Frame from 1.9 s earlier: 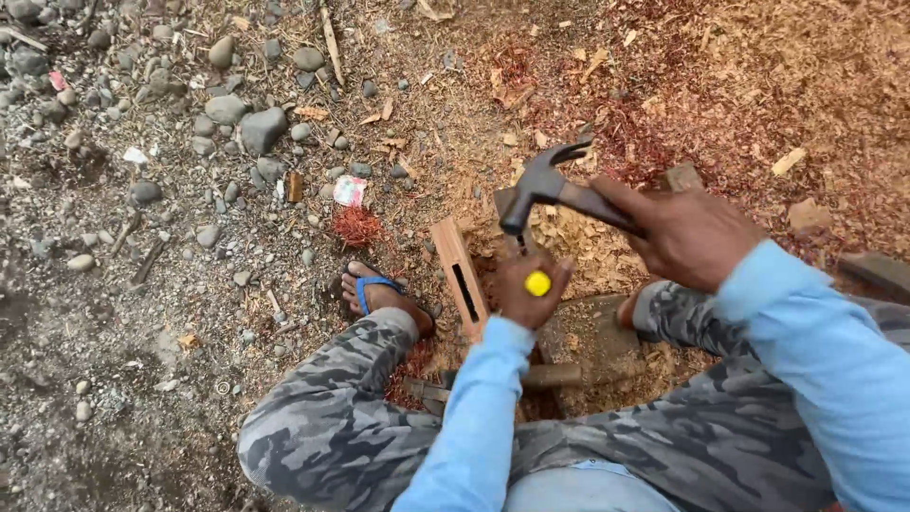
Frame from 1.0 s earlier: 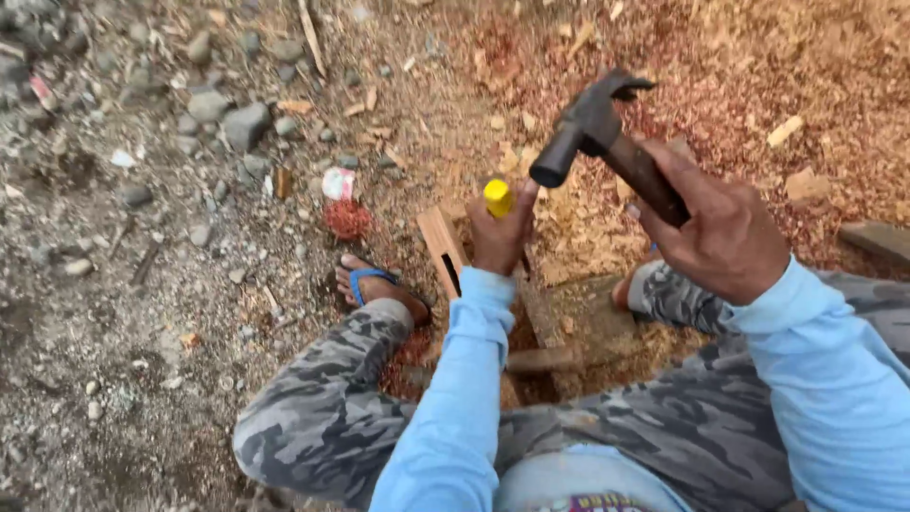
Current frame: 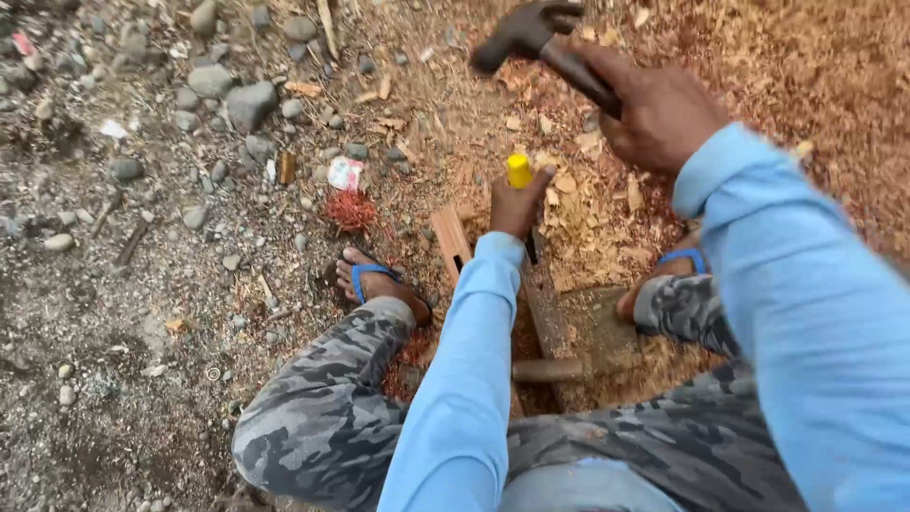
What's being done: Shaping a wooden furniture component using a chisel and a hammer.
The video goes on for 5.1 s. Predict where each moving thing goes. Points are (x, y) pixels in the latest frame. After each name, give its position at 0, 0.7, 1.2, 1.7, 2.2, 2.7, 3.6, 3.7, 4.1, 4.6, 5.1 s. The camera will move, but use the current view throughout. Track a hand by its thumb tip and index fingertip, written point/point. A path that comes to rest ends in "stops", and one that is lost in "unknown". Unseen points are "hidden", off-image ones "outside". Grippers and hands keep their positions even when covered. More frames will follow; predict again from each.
claw hammer with dark wooden handle: (557, 57) (645, 189) (688, 169) (685, 169) (684, 174) (643, 85) (584, 191) (616, 197) (726, 186) (719, 187) (741, 184)
yellow-handled chisel: (519, 171) (530, 210) (488, 197) (532, 188) (515, 200) (520, 185) (536, 254) (541, 257) (561, 269) (459, 227) (517, 314)
left hand: (549, 166)/(538, 184) (542, 204)/(544, 211) (496, 192)/(503, 196) (558, 176)/(545, 191) (547, 188)/(536, 195) (547, 171)/(535, 179) (574, 248)/(549, 262) (574, 246)/(550, 261) (570, 246)/(555, 228) (478, 237)/(500, 195) (556, 313)/(557, 277)
right hand: (608, 109)/(580, 44) (655, 239)/(668, 169) (693, 238)/(722, 164) (681, 227)/(712, 155) (678, 226)/(712, 154) (660, 155)/(666, 80) (627, 244)/(603, 189) (650, 253)/(643, 185) (730, 240)/(759, 161) (717, 242)/(745, 166) (718, 241)/(758, 173)

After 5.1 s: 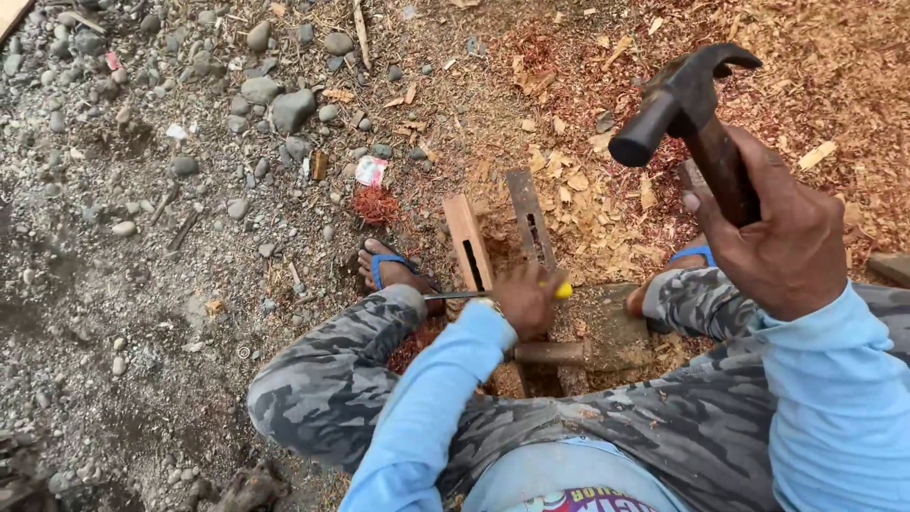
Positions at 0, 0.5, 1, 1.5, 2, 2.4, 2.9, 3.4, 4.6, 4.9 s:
claw hammer with dark wooden handle: (707, 135) (690, 148) (734, 150) (816, 152) (794, 153) (779, 154) (761, 157) (756, 157) (669, 173) (626, 195)
yellow-handled chisel: (519, 293) (525, 320) stops
wooden-handled chisel: (533, 353) (498, 359) (562, 352) (499, 211) (545, 221) (551, 224) (550, 228) (553, 230) (550, 217) (553, 218)
left hand: (559, 298)/(563, 264) (571, 374)/(569, 332) (557, 384)/(567, 325) (530, 211)/(508, 164) (580, 228)/(568, 197) (587, 233)/(576, 194) (589, 235)/(578, 204) (589, 236)/(579, 202) (582, 226)/(578, 193) (583, 227)/(576, 191)
right hand: (690, 195)/(718, 121) (674, 206)/(705, 139) (686, 215)/(736, 157) (738, 199)/(766, 182) (727, 197)/(751, 176) (717, 197)/(742, 179) (706, 202)/(726, 182) (699, 203)/(728, 201) (647, 232)/(680, 196) (622, 254)/(652, 201)

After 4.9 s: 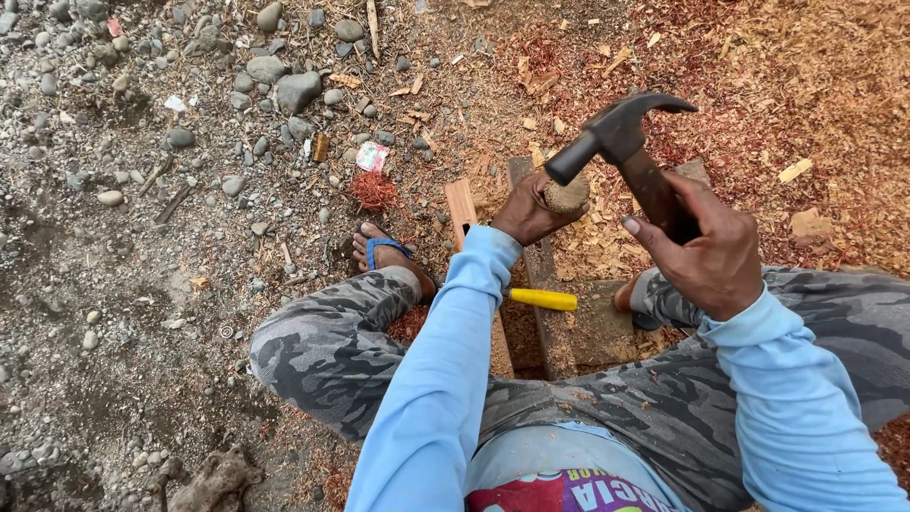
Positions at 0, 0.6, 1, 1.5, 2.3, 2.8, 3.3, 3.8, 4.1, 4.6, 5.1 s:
claw hammer with dark wooden handle: (637, 168) (607, 186) (637, 178) (680, 188) (621, 184) (627, 190) (632, 192) (641, 192) (639, 193) (632, 194) (608, 214)
wooden-handled chisel: (563, 196) (568, 196) (555, 184) (554, 192) (560, 199) (568, 220) (552, 163) (553, 166) (556, 169) hidden hidden
left hand: (586, 213)/(581, 179) (586, 208)/(583, 179) (559, 172)/(572, 170) (582, 210)/(582, 177) (574, 206)/(571, 183) (583, 228)/(577, 187) (582, 177)/(583, 160) (579, 185)/(581, 163) (579, 187)/(571, 157) (591, 210)/(577, 184) (587, 215)/(587, 192)
right hand: (630, 224)/(661, 174) (619, 235)/(638, 171) (637, 225)/(667, 162) (657, 225)/(714, 173) (613, 246)/(641, 174) (628, 237)/(648, 172) (629, 241)/(652, 180) (634, 239)/(663, 179) (631, 238)/(661, 179) (630, 243)/(657, 176) (624, 269)/(638, 208)

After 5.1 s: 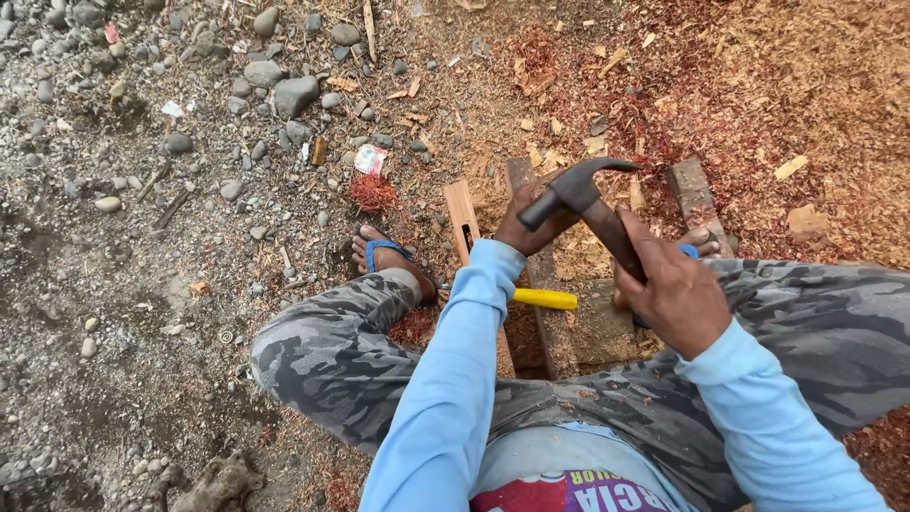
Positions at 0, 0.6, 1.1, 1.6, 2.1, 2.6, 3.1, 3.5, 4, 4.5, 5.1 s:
claw hammer with dark wooden handle: (599, 216) (598, 228) (583, 228) (576, 228) (583, 220) (628, 192) (656, 188) (647, 186) (644, 192) (638, 189) (629, 194)
wooden-handled chisel: hidden (531, 234) hidden hidden hidden (523, 165) (523, 165) (523, 165) (523, 165) (547, 264) (543, 174)
left hand: (579, 216)/(579, 194) (518, 251)/(512, 236) (559, 218)/(551, 188) (561, 229)/(557, 213) (556, 218)/(556, 202) (546, 197)/(516, 163) (499, 228)/(480, 190) (531, 272)/(547, 262) (527, 198)/(495, 163) (572, 259)/(564, 248) (578, 197)/(569, 165)
right hand: (617, 270)/(628, 210) (627, 283)/(634, 209) (612, 280)/(614, 212) (613, 282)/(607, 212) (607, 270)/(604, 207) (632, 238)/(647, 208) (642, 239)/(663, 211) (632, 234)/(661, 202) (633, 244)/(655, 209) (627, 241)/(652, 206) (615, 246)/(640, 205)

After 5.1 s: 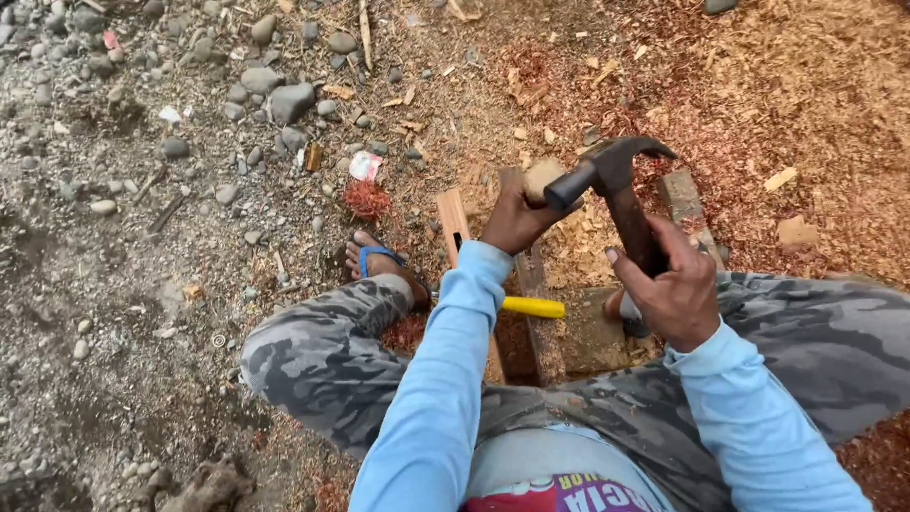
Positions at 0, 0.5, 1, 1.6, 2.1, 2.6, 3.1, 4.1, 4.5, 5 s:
claw hammer with dark wooden handle: (626, 206) (626, 205) (622, 206) (629, 212) (589, 232) (585, 247) (622, 241) (619, 240) (617, 241) (652, 250)
wooden-handled chisel: (542, 182) (542, 195) (541, 179) (545, 207) (549, 231) (547, 221) (545, 211) (550, 214) (549, 220) (553, 230)
left hand: (576, 206)/(567, 175) (581, 212)/(572, 191) (569, 200)/(567, 179) (579, 232)/(566, 209) (575, 236)/(571, 206) (569, 235)/(564, 200) (536, 199)/(557, 194) (575, 237)/(570, 202) (583, 243)/(575, 203) (585, 249)/(578, 217)
right hand: (611, 257)/(637, 217) (613, 256)/(638, 211) (615, 259)/(638, 215) (626, 260)/(652, 205) (615, 286)/(622, 220) (615, 299)/(613, 231) (631, 292)/(650, 222) (632, 292)/(647, 226) (629, 297)/(644, 227) (642, 293)/(669, 229)

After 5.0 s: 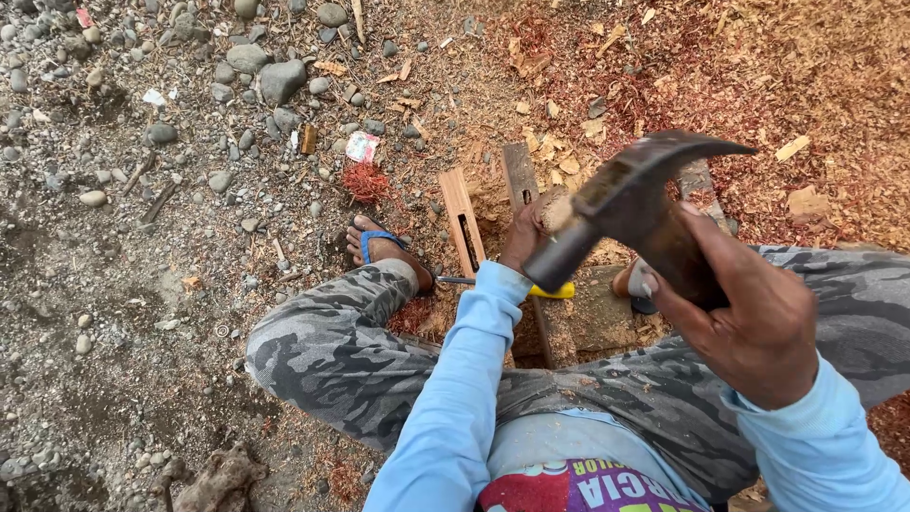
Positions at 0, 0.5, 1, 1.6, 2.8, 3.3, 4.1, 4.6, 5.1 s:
claw hammer with dark wooden handle: (661, 230) (599, 246) (588, 244) (632, 203) (687, 202) (609, 231) (580, 229) (574, 221) (587, 198)
wooden-handled chisel: (555, 213) hidden hidden (566, 210) (559, 205) hidden hidden hidden (513, 159)
left hand: (588, 231)/(581, 198) (579, 236)/(575, 206) (561, 246)/(558, 219) (594, 207)/(585, 203) (587, 221)/(580, 196) (570, 223)/(568, 193) (555, 224)/(556, 207) (566, 209)/(559, 198) (546, 160)/(536, 146)
right hand: (651, 276)/(679, 208) (631, 296)/(636, 224) (627, 296)/(624, 219) (635, 244)/(651, 225) (660, 239)/(682, 222) (642, 261)/(651, 243) (619, 272)/(629, 246) (624, 261)/(629, 234) (621, 248)/(631, 219)

